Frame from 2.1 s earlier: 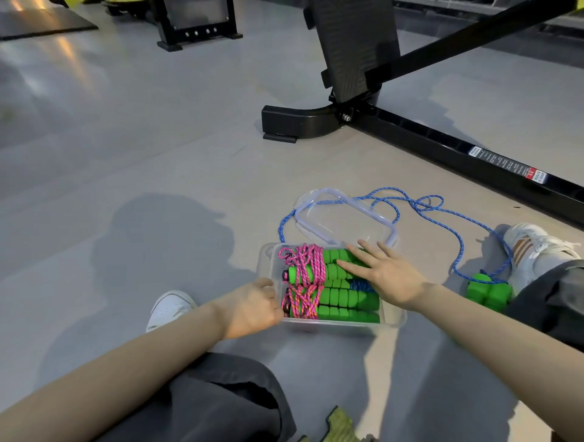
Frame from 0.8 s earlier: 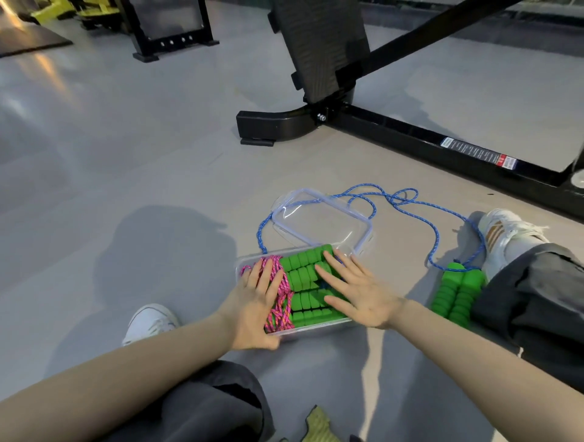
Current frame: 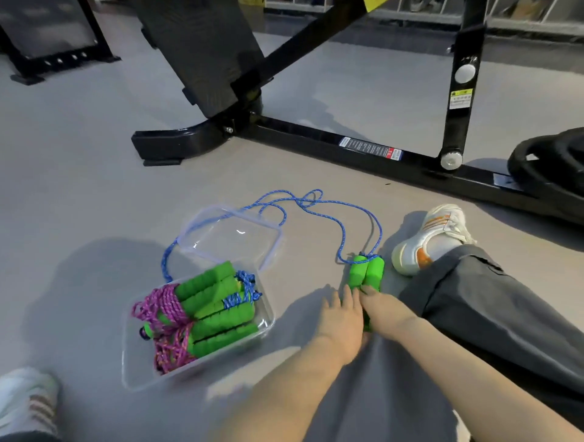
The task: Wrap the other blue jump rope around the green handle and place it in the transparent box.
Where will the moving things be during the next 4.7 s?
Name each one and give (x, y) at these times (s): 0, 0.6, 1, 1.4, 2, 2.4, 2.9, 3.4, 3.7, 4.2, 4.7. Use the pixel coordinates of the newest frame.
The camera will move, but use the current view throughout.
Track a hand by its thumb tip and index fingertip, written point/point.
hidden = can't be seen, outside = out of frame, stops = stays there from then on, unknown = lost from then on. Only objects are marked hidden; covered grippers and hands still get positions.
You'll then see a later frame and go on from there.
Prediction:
blue jump rope with green handles: (365, 284) (328, 329) (321, 331) (321, 328) (318, 329) (316, 328) (330, 331) (271, 232) (213, 220) (159, 222) (131, 222)
left hand: (361, 329)/(350, 285) (302, 395)/(297, 348) (295, 363)/(318, 338) (304, 366)/(319, 343) (297, 363)/(316, 343) (294, 365)/(318, 345) (304, 365)/(323, 354) (231, 257)/(269, 241) (173, 260)/(209, 226) (118, 246)/(161, 235) (90, 254)/(139, 236)
right hand: (371, 310)/(356, 292) (340, 351)/(330, 317) (340, 341)/(328, 308) (334, 322)/(329, 305) (336, 326)/(326, 305) (336, 330)/(312, 299) (360, 336)/(331, 307) (316, 247)/(290, 197) (274, 234)/(244, 176) (227, 241)/(191, 178) (229, 169)/(235, 189)

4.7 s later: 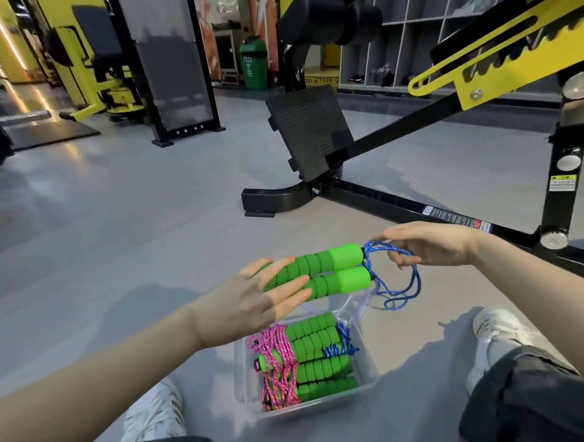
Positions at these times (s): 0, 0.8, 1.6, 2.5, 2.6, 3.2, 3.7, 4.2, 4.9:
blue jump rope with green handles: (319, 273) (207, 234) (249, 201) (161, 196) (145, 200) (233, 159) (229, 169) (288, 202) (328, 189)
left hand: (278, 292)/(303, 282) (180, 254)/(199, 244) (219, 238)/(241, 215) (125, 234)/(151, 209) (117, 235)/(134, 214) (215, 200)/(226, 174) (200, 211)/(218, 184) (244, 240)/(277, 218) (294, 234)/(315, 207)
right hand: (378, 240)/(369, 253) (442, 205)/(437, 209) outside (408, 246)/(409, 253) (425, 266)/(426, 274) (390, 2)/(383, 8) (407, 245)/(384, 215) (327, 212)/(319, 214) (366, 192)/(355, 204)

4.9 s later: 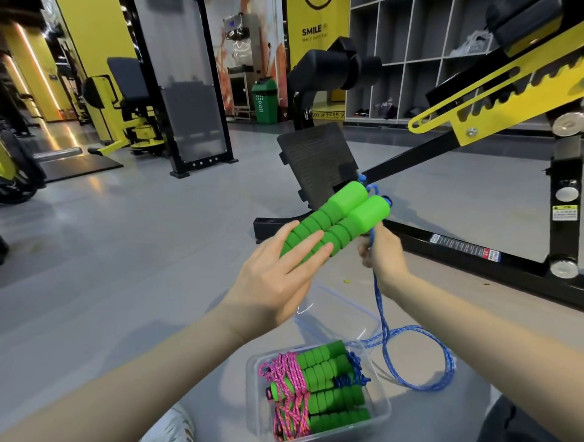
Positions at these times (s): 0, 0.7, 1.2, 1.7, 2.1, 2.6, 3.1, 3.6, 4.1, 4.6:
blue jump rope with green handles: (336, 223) (283, 231) (368, 307) (351, 237) (287, 221) (309, 271) (397, 306) (303, 216) (269, 240) (367, 304)
left hand: (306, 264)/(325, 240) (259, 265)/(279, 243) (325, 330)/(348, 323) (310, 276)/(337, 256) (260, 256)/(281, 235) (274, 287)/(294, 284) (343, 337)/(374, 326) (275, 257)/(293, 232) (239, 273)/(260, 255) (318, 330)/(347, 320)
right hand: (371, 224)/(361, 235) (325, 267)/(342, 279) (352, 233)/(393, 244) (360, 234)/(369, 249) (333, 242)/(326, 259) (351, 195)/(362, 219) (370, 210)/(383, 230) (355, 229)/(345, 250) (335, 231)/(333, 254) (364, 221)/(379, 232)

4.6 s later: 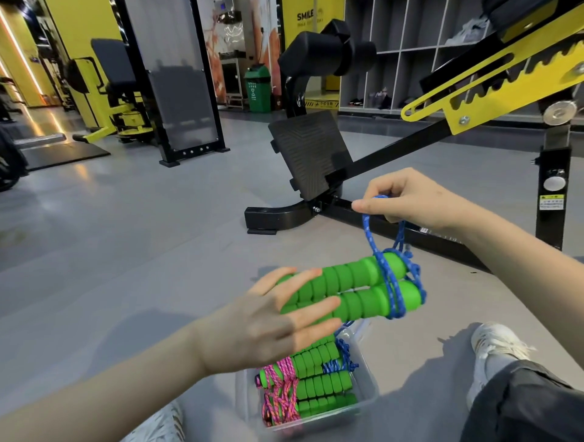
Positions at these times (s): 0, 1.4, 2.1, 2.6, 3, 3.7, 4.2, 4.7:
blue jump rope with green handles: (354, 290) (302, 269) (314, 200) (260, 187) (242, 190) (286, 268) (366, 267) (282, 217)
left hand: (304, 316)/(333, 306) (271, 285)/(294, 282) (276, 241)/(299, 219) (240, 221)/(253, 198) (226, 225)/(236, 205) (257, 282)/(272, 281) (319, 293)/(348, 281) (243, 244)/(275, 229)
right hand: (352, 206)/(367, 218) (357, 181)/(354, 198) (351, 217)/(342, 241) (343, 215)/(335, 230) (348, 219)/(340, 236) (360, 171)/(358, 193) (381, 232)/(375, 233) (329, 247)/(328, 255)

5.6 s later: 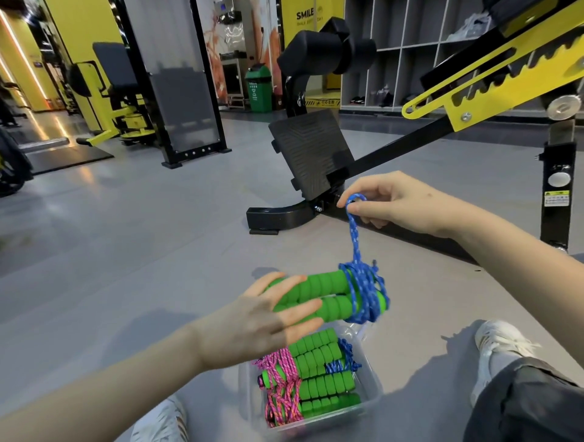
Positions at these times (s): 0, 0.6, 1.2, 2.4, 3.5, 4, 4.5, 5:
blue jump rope with green handles: (328, 296) (344, 240) (277, 221) (378, 272) (297, 203) (293, 201) (306, 232) (315, 355)
left hand: (287, 311)/(317, 308) (292, 273)/(326, 257) (246, 254)/(267, 235) (323, 306)/(354, 293) (256, 247)/(280, 222) (254, 245)/(276, 219) (263, 268)/(291, 247) (282, 375)/(310, 366)
right hand: (347, 206)/(337, 208) (359, 235)/(360, 224) (396, 181)/(386, 181) (369, 193)/(368, 191) (341, 211)/(330, 212) (334, 205)/(336, 208) (349, 233)/(335, 201) (358, 366)/(334, 340)

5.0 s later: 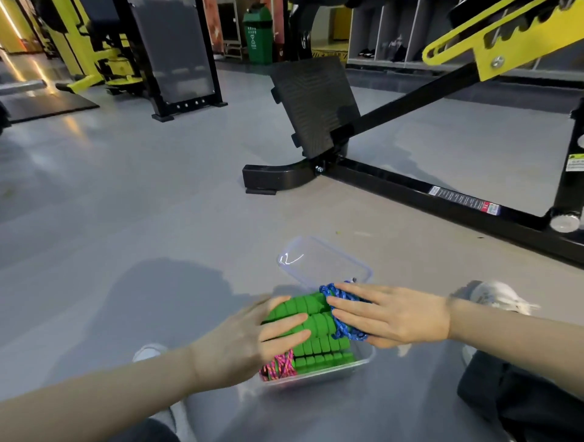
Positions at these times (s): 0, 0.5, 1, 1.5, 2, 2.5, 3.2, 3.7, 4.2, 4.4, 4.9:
blue jump rope with green handles: (312, 315) (308, 345) (303, 349) (305, 346) (306, 344) (309, 339) (307, 337) (307, 339) (305, 339) (305, 337) (290, 333)
left hand: (277, 334)/(306, 326) (276, 362)/(299, 352) (275, 370)/(294, 356) (298, 409)/(321, 353) (311, 405)/(329, 349) (310, 396)/(331, 344) (326, 400)/(334, 342) (297, 378)/(325, 340) (321, 371)/(333, 329) (329, 357)/(334, 321) (309, 351)/(315, 317)
right hand: (357, 328)/(333, 300) (342, 343)/(322, 330) (339, 353)/(317, 350) (336, 358)/(315, 347) (342, 343)/(321, 317) (343, 336)/(324, 314) (349, 340)/(335, 320) (357, 341)/(335, 327) (361, 340)/(338, 326) (355, 332)/(340, 323) (358, 300)/(343, 281)

